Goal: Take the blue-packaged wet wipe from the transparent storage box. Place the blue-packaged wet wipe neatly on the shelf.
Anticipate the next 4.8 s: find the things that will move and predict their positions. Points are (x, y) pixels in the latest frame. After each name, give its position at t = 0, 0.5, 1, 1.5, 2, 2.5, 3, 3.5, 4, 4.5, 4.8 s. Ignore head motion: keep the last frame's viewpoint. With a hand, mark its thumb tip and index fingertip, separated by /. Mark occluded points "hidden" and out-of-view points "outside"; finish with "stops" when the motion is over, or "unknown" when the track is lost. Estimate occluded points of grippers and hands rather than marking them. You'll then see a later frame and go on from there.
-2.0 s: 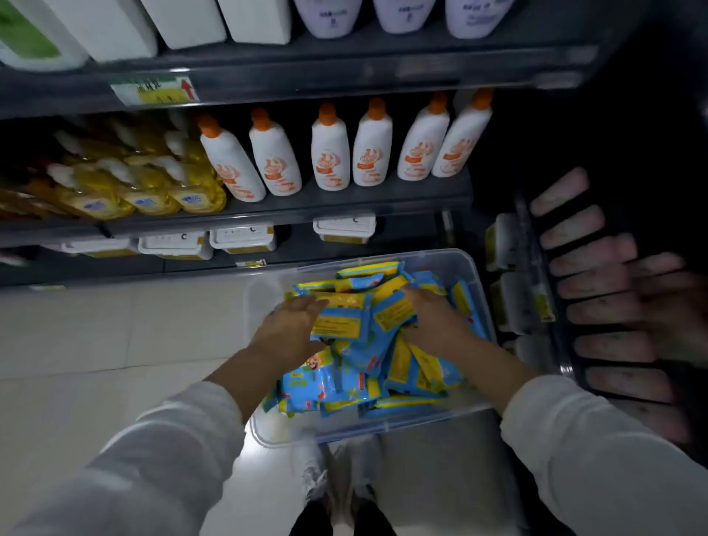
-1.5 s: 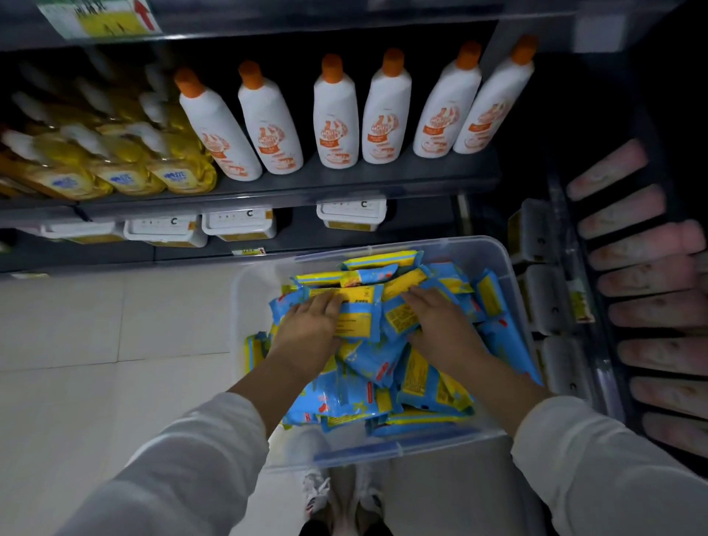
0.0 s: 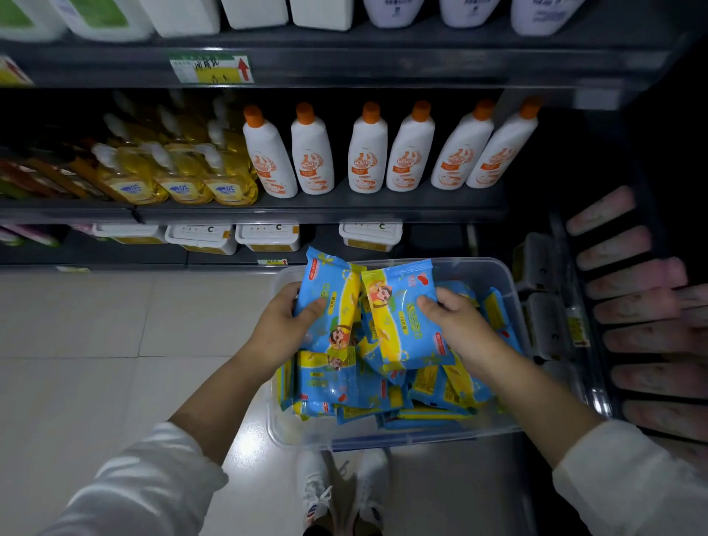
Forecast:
blue and yellow wet wipe pack: (330, 301) (349, 306) (322, 305) (290, 291) (284, 294) (258, 276) (274, 276) (266, 283) (157, 188) hidden hidden
blue and yellow wet wipe pack: (404, 314) (368, 346) (350, 323) (321, 306) (313, 311) (291, 286) (304, 287) (299, 299) (243, 222) hidden hidden
bunch of blue wet wipe packs: (394, 321) (394, 321) (394, 321) (388, 319) (387, 314) (382, 307) (394, 343) (389, 349) (429, 269) outside hidden
left hand: (322, 294)/(322, 286) (362, 339)/(356, 312) (332, 341)/(322, 315) (308, 323)/(291, 304) (304, 324)/(287, 306) (284, 300)/(264, 285) (296, 303)/(278, 284) (290, 315)/(272, 296) (218, 249)/(182, 218) unknown
right hand: (416, 297)/(410, 305) (371, 334)/(378, 319) (387, 301)/(399, 285) (395, 344)/(394, 295) (417, 346)/(407, 321) (405, 292)/(400, 308) (385, 337)/(411, 336) (378, 355)/(389, 334) (417, 277)/(430, 256) outside unknown

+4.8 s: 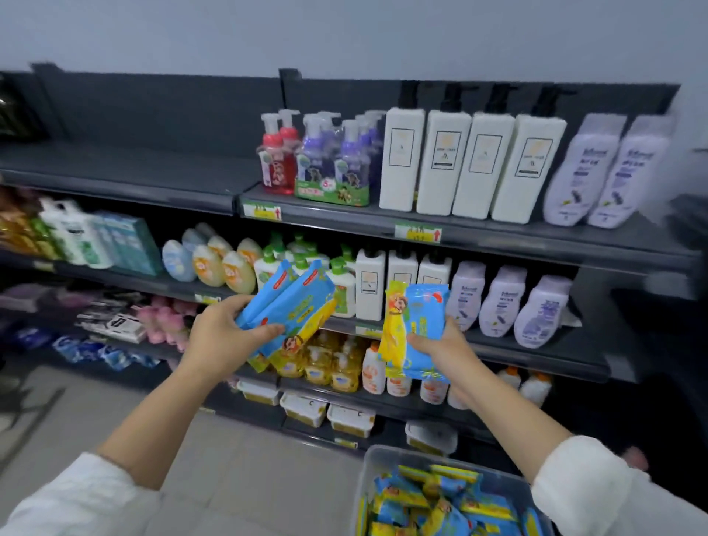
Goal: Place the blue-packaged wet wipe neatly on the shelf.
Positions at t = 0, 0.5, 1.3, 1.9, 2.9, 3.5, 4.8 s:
blue and yellow wet wipe pack: (267, 293) outside outside (38, 94) outside (28, 104) (14, 100)
blue and yellow wet wipe pack: (299, 311) (22, 270) (18, 145) (62, 112) (5, 108) (36, 119) (23, 117)
bunch of blue wet wipe packs: (415, 328) (222, 285) (152, 160) (151, 125) (94, 118) (104, 123) (87, 124)
left hand: (285, 326)/(271, 308) (63, 290)/(53, 271) (49, 178)/(42, 164) (77, 137)/(72, 128) (46, 134)/(49, 126) (55, 135)/(71, 130) (71, 132)/(85, 130)
right hand: (405, 333)/(416, 319) (217, 288)/(238, 274) (153, 167)/(170, 158) (152, 132)/(165, 125) (98, 126)/(110, 119) (107, 130)/(118, 123) (90, 132)/(102, 124)

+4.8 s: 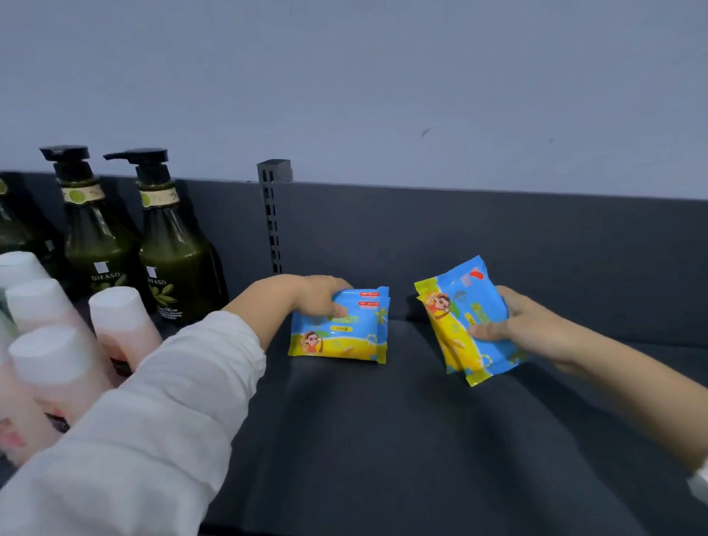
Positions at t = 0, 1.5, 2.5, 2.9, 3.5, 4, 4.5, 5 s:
blue and yellow wet wipe pack: (348, 295) (319, 382) stops
blue and yellow wet wipe pack: (341, 329) (331, 342) stops
bunch of blue wet wipe packs: (469, 320) (383, 367) (316, 400) (316, 401) (312, 406) (313, 406) (313, 412) (303, 404)
left hand: (345, 312)/(352, 295) (340, 284)/(336, 269) (291, 390)/(295, 333) (288, 395)/(288, 339) (294, 392)/(290, 355) (303, 356)/(304, 353) (308, 341)/(292, 310) (472, 388)/(467, 350)
right hand: (466, 335)/(466, 306) (387, 369)/(384, 343) (332, 378)/(333, 330) (340, 366)/(354, 322) (348, 395)/(350, 375) (354, 372)/(351, 355) (370, 368)/(369, 343) (577, 403)/(576, 351)

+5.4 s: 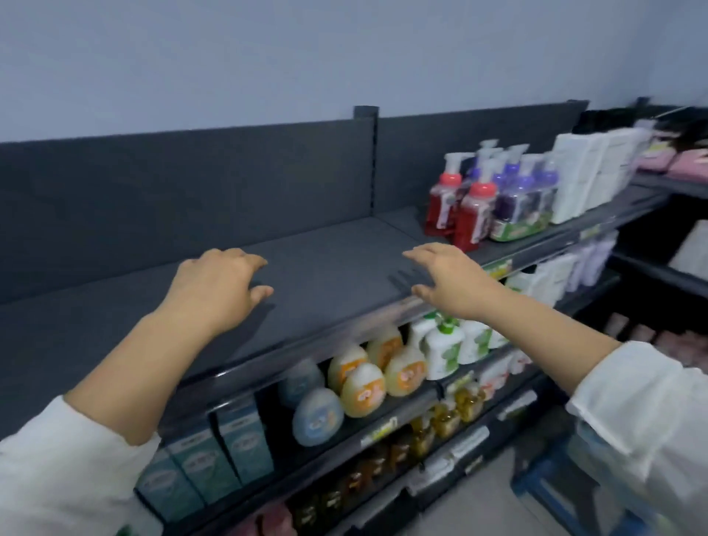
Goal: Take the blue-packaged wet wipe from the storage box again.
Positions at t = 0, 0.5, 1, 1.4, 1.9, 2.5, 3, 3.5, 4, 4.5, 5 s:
blue and yellow wet wipe pack: hidden hidden hidden hidden hidden (693, 415) (693, 415) (684, 415) (658, 380) (641, 370) (618, 358)
blue and yellow wet wipe pack: hidden hidden hidden hidden hidden hidden hidden hidden (659, 367) (643, 359) (619, 344)
bunch of blue wet wipe packs: hidden hidden hidden hidden outside outside outside outside outside (695, 411) (662, 421)
left hand: (273, 282)/(268, 252) (579, 322)/(571, 294) (638, 347)/(648, 330) (663, 346)/(669, 335) (672, 383)/(667, 374) (664, 393)/(660, 385) (654, 415)/(650, 409) (678, 404)/(670, 415) (655, 373)/(645, 369) (636, 367)/(631, 360) (618, 352)/(605, 348)
right hand: (409, 287)/(402, 246) outside/(706, 332) outside outside outside (707, 427)/outside (682, 446)/(694, 419) (704, 432)/(697, 421) (705, 421)/outside outside (667, 416)/(670, 426)

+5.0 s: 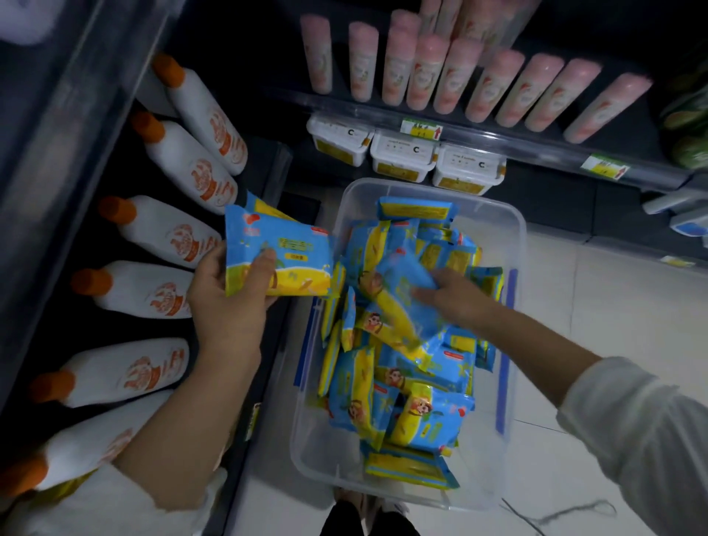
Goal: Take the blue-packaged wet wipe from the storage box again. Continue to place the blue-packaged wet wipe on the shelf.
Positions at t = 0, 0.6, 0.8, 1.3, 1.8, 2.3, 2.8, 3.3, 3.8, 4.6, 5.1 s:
blue and yellow wet wipe pack: (280, 255) (260, 270) (216, 255) hidden hidden hidden hidden hidden hidden hidden hidden
blue and yellow wet wipe pack: (265, 209) (244, 214) (190, 175) hidden hidden hidden hidden hidden hidden hidden hidden
bunch of blue wet wipe packs: (405, 298) (413, 326) (430, 304) hidden hidden hidden hidden hidden hidden hidden hidden
left hand: (268, 249)/(247, 238) (244, 263)/(221, 242) (184, 245)/(161, 220) unknown
right hand: (409, 291)/(417, 298) (420, 334)/(442, 329) (434, 312)/(475, 293) unknown

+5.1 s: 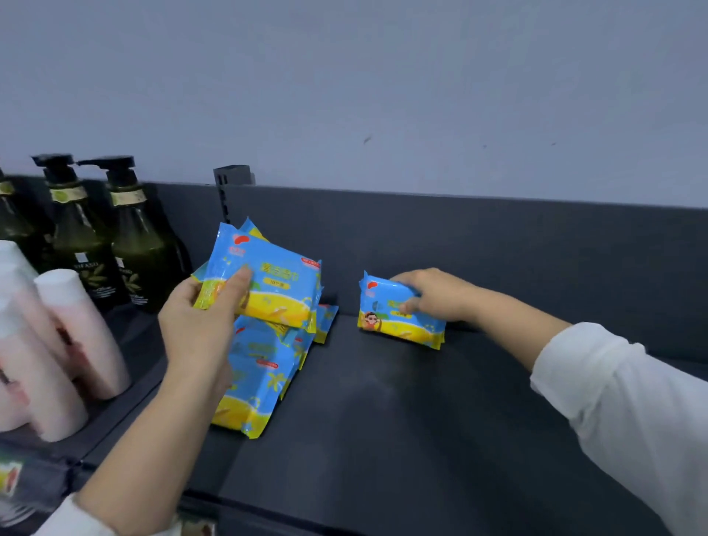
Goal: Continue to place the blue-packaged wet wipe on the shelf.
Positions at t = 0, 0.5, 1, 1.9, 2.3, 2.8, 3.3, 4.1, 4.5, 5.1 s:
blue and yellow wet wipe pack: (263, 279) (249, 277) (278, 287) (374, 333) (389, 387) (380, 399) (379, 393) stops
blue and yellow wet wipe pack: (253, 232) (258, 232) (274, 240) (360, 281) (391, 329) (403, 330) (392, 346) (412, 380) (429, 341) (377, 409)
bunch of blue wet wipe packs: (400, 313) (381, 315) (376, 329) hidden hidden (387, 345) stops
left hand: (250, 265)/(236, 286) (252, 265)/(243, 279) (267, 274)/(258, 286) (350, 316)/(339, 322) (359, 371)/(358, 353) (348, 377)/(334, 336) (315, 348)/(322, 326) (370, 373)/(368, 339) (368, 345)/(365, 336) (362, 378)/(377, 352)
right hand: (398, 308)/(383, 287) (396, 319)/(374, 273) (377, 340)/(371, 302) (401, 335)/(402, 316) (414, 399)/(419, 323) (448, 316)/(439, 304) (454, 353)/(436, 349) (402, 370)/(407, 324) (422, 327)/(431, 324) (419, 407)/(425, 398)

